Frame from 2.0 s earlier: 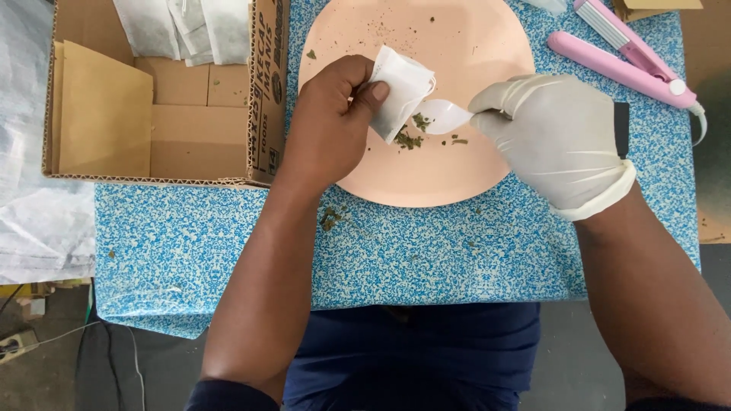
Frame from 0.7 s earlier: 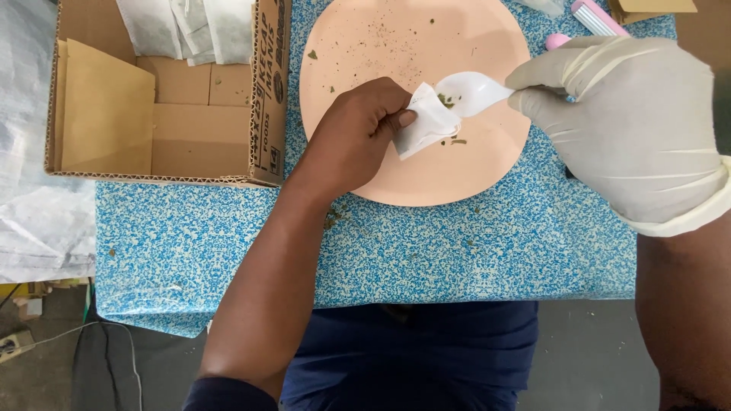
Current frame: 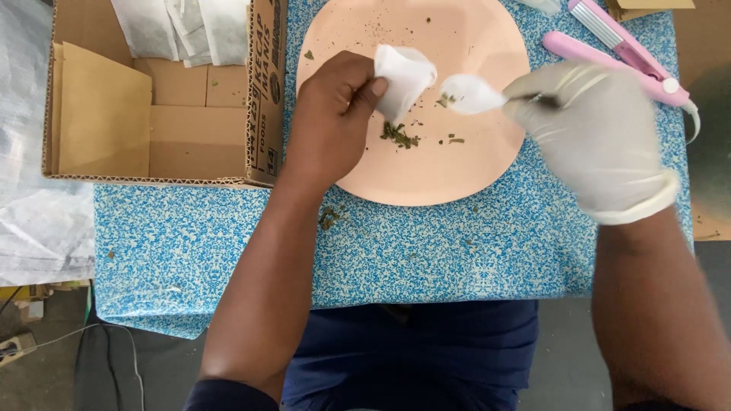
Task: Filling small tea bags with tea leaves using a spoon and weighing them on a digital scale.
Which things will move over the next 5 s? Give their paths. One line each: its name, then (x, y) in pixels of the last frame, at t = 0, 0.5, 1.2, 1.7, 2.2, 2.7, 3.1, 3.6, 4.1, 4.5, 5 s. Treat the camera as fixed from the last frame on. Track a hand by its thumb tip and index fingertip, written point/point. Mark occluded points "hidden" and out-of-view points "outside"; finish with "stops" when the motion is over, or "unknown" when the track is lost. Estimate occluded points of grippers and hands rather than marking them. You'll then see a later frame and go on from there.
white drawstring tea bag: (402, 82) (428, 83) (456, 122) (444, 107) (422, 95) (422, 94) (425, 94) (424, 94) (424, 94) (425, 95) (429, 100)
white plastic spoon: (496, 99) (446, 135) (479, 136) (513, 138) stops
left hand: (381, 83)/(370, 102) (404, 87)/(417, 67) (457, 138)/(453, 122) (443, 115)/(441, 106) (428, 104)/(417, 81) (429, 103)/(421, 78) (433, 104)/(426, 75) (431, 104)/(422, 78) (431, 105)/(419, 81) (433, 105)/(422, 78) (437, 111)/(429, 88)
right hand: (520, 105)/(505, 107) (471, 130)/(458, 114) (487, 113)/(484, 98) (666, 126)/(629, 105) (662, 132)/(613, 125) (646, 126)/(610, 124) (644, 126)/(610, 125) (690, 135)/(634, 124) (714, 136)/(624, 156) (700, 133)/(621, 156) outside/(654, 139)

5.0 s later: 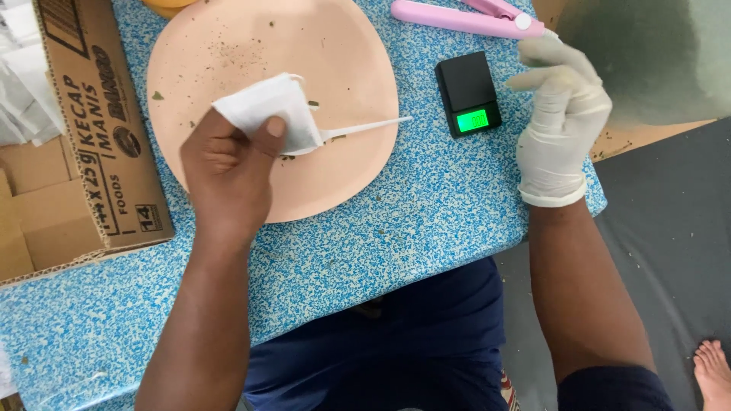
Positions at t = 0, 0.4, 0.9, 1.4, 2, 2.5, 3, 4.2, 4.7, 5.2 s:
white drawstring tea bag: (272, 112) (318, 133) (312, 129) (311, 120) (336, 142) (446, 89) (472, 63) stops
left hand: (281, 121)/(270, 99) (319, 141)/(315, 122) (314, 139)/(310, 117) (315, 138)/(320, 121) (326, 147)/(338, 138) (313, 141)/(322, 123) (311, 139)/(319, 122) (303, 135)/(310, 116) stops
right hand: (555, 69)/(504, 84) (364, 141)/(362, 99) (361, 134)/(357, 95) (335, 179)/(317, 152) (369, 138)/(378, 85) (465, 76)/(476, 18) (489, 48)/(495, 3) (553, 13)/(540, 10) stops

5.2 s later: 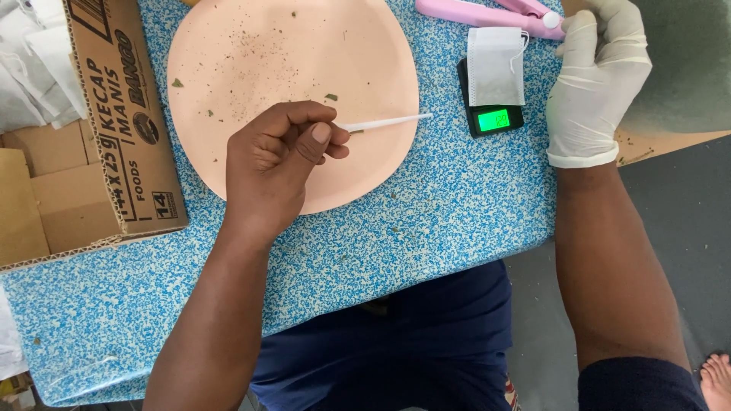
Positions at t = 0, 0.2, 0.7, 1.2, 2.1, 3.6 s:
white drawstring tea bag: (496, 66) (496, 66) (496, 66) (496, 66) (494, 66) (274, 88)
left hand: (323, 129)/(331, 112) (324, 129)/(332, 113) (325, 130)/(333, 112) (325, 131)/(333, 114) (321, 129)/(330, 113) (259, 102)/(269, 91)
right hand: (585, 16)/(571, 14) (585, 16)/(572, 15) (584, 16)/(569, 19) (583, 17)/(569, 19) (502, 26)/(487, 22) outside

